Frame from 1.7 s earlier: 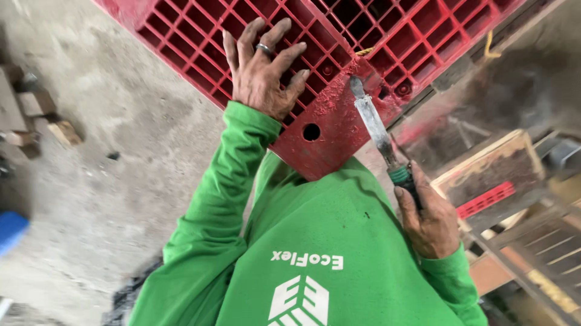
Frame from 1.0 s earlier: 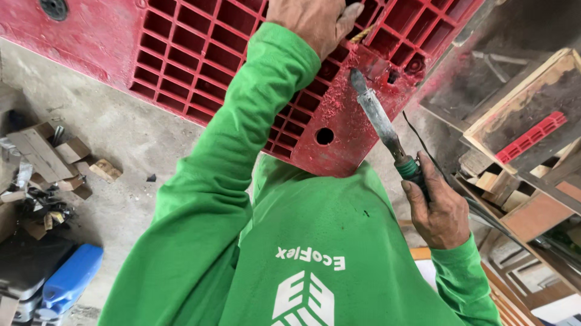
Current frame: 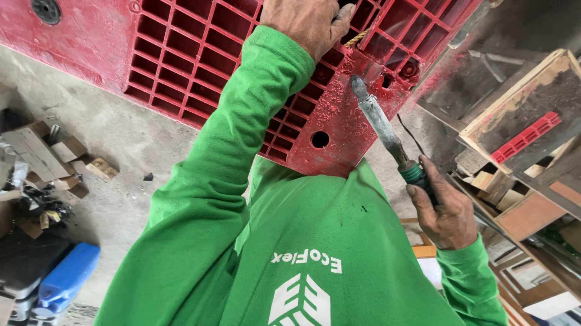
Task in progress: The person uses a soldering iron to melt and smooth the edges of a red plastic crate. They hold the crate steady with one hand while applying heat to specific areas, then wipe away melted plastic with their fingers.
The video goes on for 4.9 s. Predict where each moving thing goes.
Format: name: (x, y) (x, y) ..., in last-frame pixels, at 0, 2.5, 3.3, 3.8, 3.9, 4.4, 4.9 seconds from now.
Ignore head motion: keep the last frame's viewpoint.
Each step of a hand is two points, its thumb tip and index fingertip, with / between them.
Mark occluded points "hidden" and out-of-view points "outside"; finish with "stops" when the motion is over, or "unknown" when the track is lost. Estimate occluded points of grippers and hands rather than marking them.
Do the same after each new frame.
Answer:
soldering iron with green handle: (394, 147) (392, 145) (378, 154) (378, 155) (377, 155) (377, 162) (392, 157)
left hand: (352, 9)/(325, 22) (355, 12)/(338, 10) (362, 45)/(351, 39) (366, 44)/(350, 36) (367, 41)/(351, 31) (366, 39)/(351, 27) (366, 33)/(351, 24)
right hand: (410, 189)/(423, 157) (406, 187)/(425, 158) (385, 191)/(406, 166) (386, 192)/(409, 165) (385, 194)/(407, 166) (385, 203)/(405, 181) (405, 194)/(424, 168)

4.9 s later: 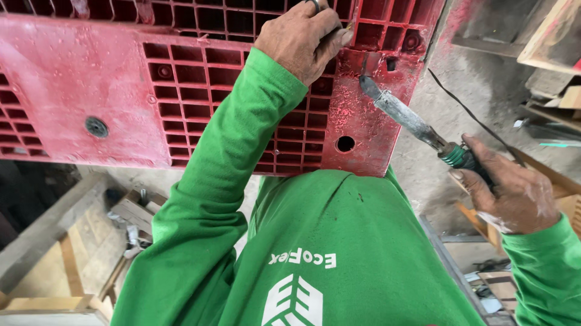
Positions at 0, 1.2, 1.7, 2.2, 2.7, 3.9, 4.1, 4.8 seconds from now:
soldering iron with green handle: (428, 136) (450, 93) (455, 102) (441, 107) (446, 108) (446, 120) stops
left hand: (348, 36)/(331, 32) (424, 156)/(404, 122) (380, 143)/(357, 125) (365, 136)/(355, 120) (321, 63)/(318, 34) (328, 57)/(322, 43) stops
right hand: (456, 171)/(469, 137) (502, 118)/(497, 76) (503, 131)/(504, 95) (485, 138)/(489, 99) (491, 138)/(494, 100) (484, 153)/(490, 118) (484, 156)/(490, 124) (480, 157)/(490, 114)

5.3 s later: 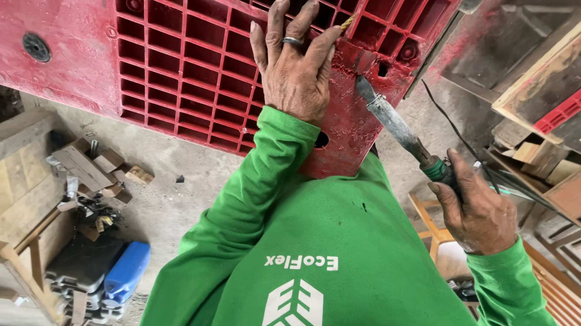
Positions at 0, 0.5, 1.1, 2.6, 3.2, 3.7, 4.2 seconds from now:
soldering iron with green handle: (413, 146) (407, 161) (404, 161) (407, 144) (397, 143) (392, 139) (388, 147)
left hand: (335, 47)/(338, 32) (334, 57)/(348, 41) (312, 54)/(333, 26) (305, 12)/outside stops
right hand: (434, 186)/(452, 150) (422, 199)/(440, 174) (402, 216)/(423, 181) (436, 213)/(437, 167) (415, 207)/(425, 158) (409, 201)/(422, 151) (406, 209)/(418, 157)

